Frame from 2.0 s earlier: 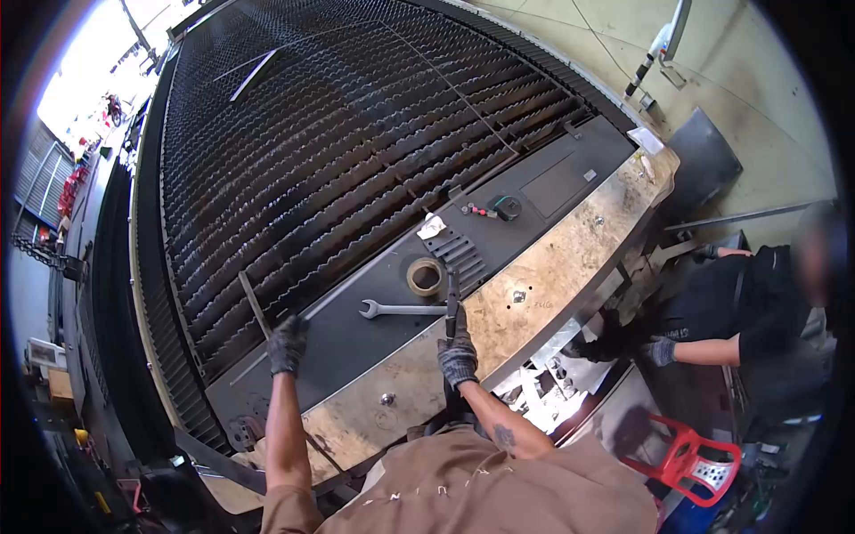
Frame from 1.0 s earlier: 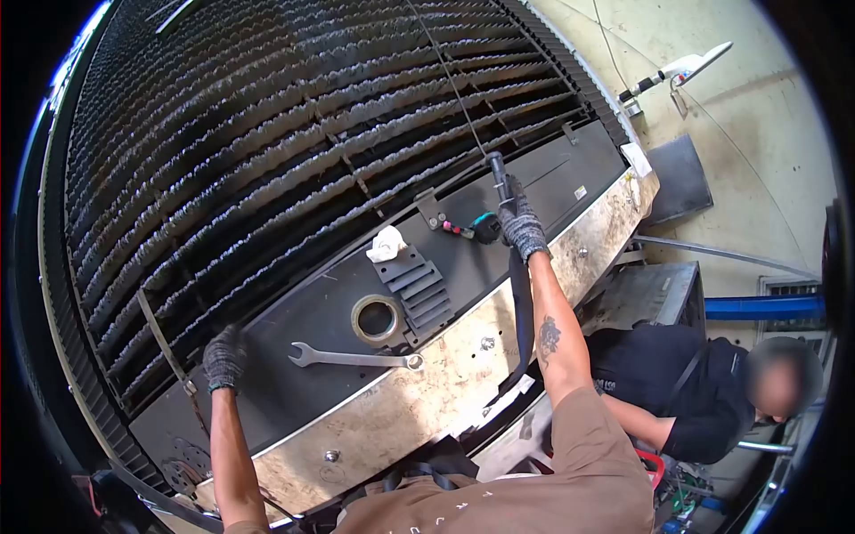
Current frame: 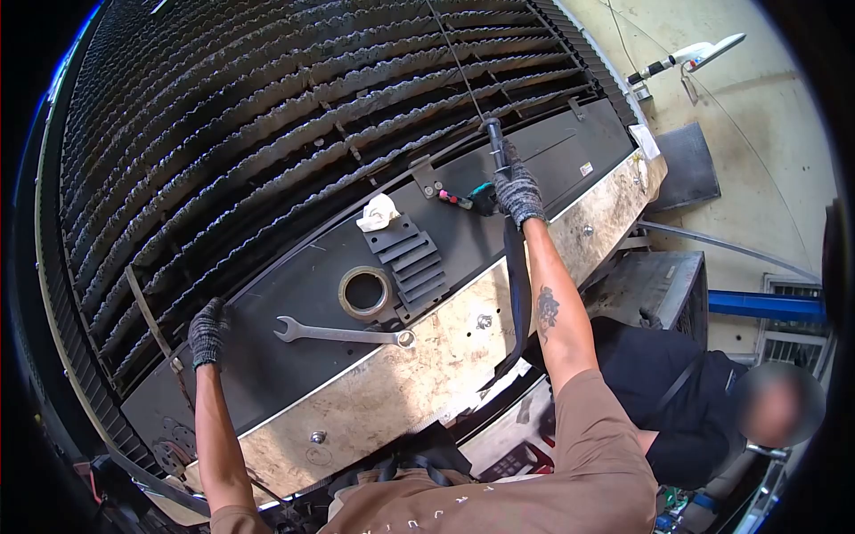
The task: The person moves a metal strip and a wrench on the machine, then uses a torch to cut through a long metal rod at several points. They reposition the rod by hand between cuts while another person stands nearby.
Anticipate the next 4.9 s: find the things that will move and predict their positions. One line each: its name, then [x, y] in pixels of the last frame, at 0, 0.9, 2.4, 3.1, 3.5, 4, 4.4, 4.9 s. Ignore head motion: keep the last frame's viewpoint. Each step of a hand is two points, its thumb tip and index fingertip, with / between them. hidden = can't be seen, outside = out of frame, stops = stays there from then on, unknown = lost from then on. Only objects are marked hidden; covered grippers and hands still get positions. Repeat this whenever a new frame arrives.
black cutting torch with hose: [498, 147] [496, 146] [494, 149] [570, 252] [556, 275] stops
thin straight metal strip: [341, 214] hidden [331, 222] [351, 221] [353, 239] [387, 244] [369, 249] [461, 218]
right hand: [500, 175]/[508, 144] [496, 178]/[506, 144] [495, 182]/[506, 151] [553, 283]/[579, 257] [543, 307]/[567, 283] stops

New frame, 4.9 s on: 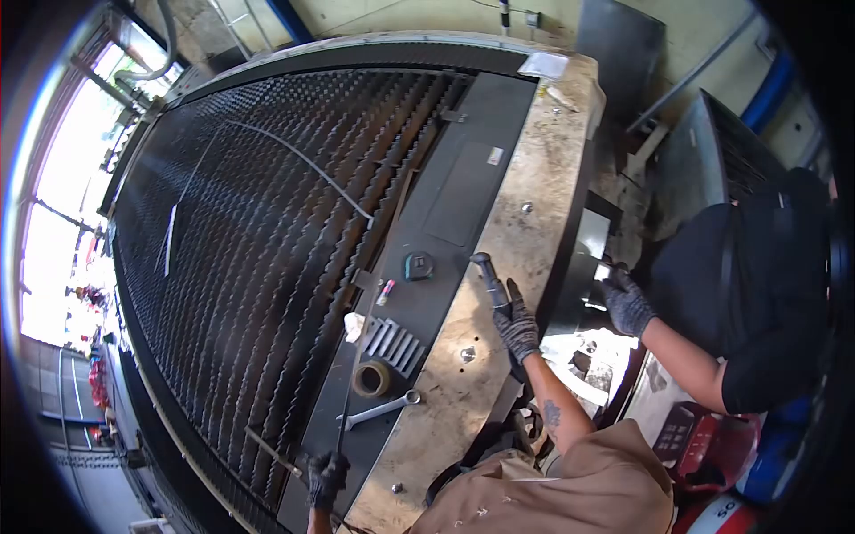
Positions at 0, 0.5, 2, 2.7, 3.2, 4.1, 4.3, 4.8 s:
black cutting torch with hose: [492, 283] [511, 277] [512, 278] [313, 270] [296, 295] [290, 300] [289, 302] [306, 303]
long bent metal rod: [307, 160] [307, 160] [240, 211] [276, 277] [286, 294] [284, 273] stops
thin straight metal strip: [370, 307] [457, 245] hidden hidden hidden hidden hidden hidden
left hand: [342, 453]/[348, 466] [434, 304]/[424, 305] [239, 329]/[245, 344] [317, 473]/[322, 484] [319, 460]/[326, 467] stops
right hand: [498, 313]/[513, 281] [509, 312]/[526, 289] [508, 315]/[520, 292] [345, 302]/[323, 259] [312, 305]/[296, 285] [307, 312]/[294, 293] [306, 314]/[291, 296] [323, 314]/[309, 295]

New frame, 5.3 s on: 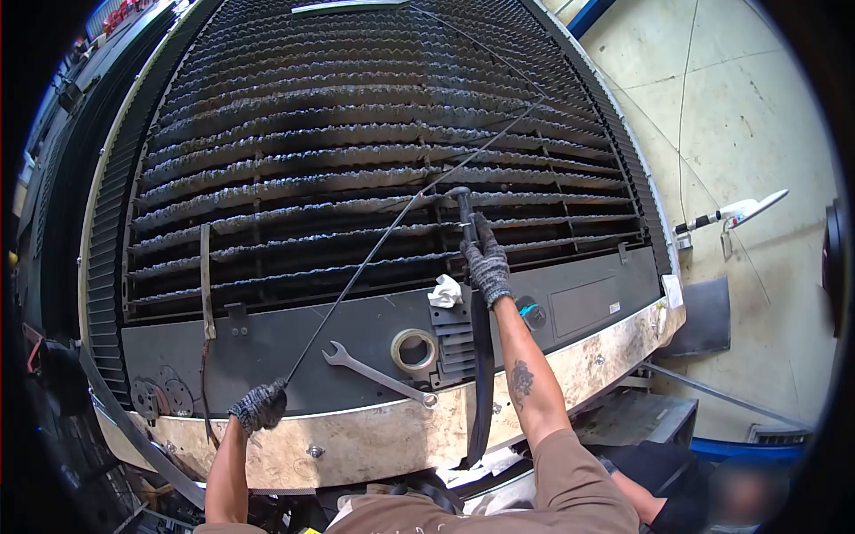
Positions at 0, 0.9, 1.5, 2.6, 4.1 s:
black cutting torch with hose: [466, 216] [591, 408] [565, 386] [565, 387] [554, 283]
long bent metal rod: [481, 148] [481, 148] [481, 148] [506, 141] [519, 227]
short metal rod piece: [350, 284] [529, 342] [522, 345] hidden hidden
left hand: [282, 381]/[276, 406] [466, 373]/[453, 369] [514, 256]/[503, 254] [421, 140]/[389, 137] [344, 386]/[327, 393]
right hand: [464, 247]/[478, 218] [567, 434]/[596, 425] [547, 401]/[569, 398] [549, 402]/[566, 397] [544, 300]/[563, 286]

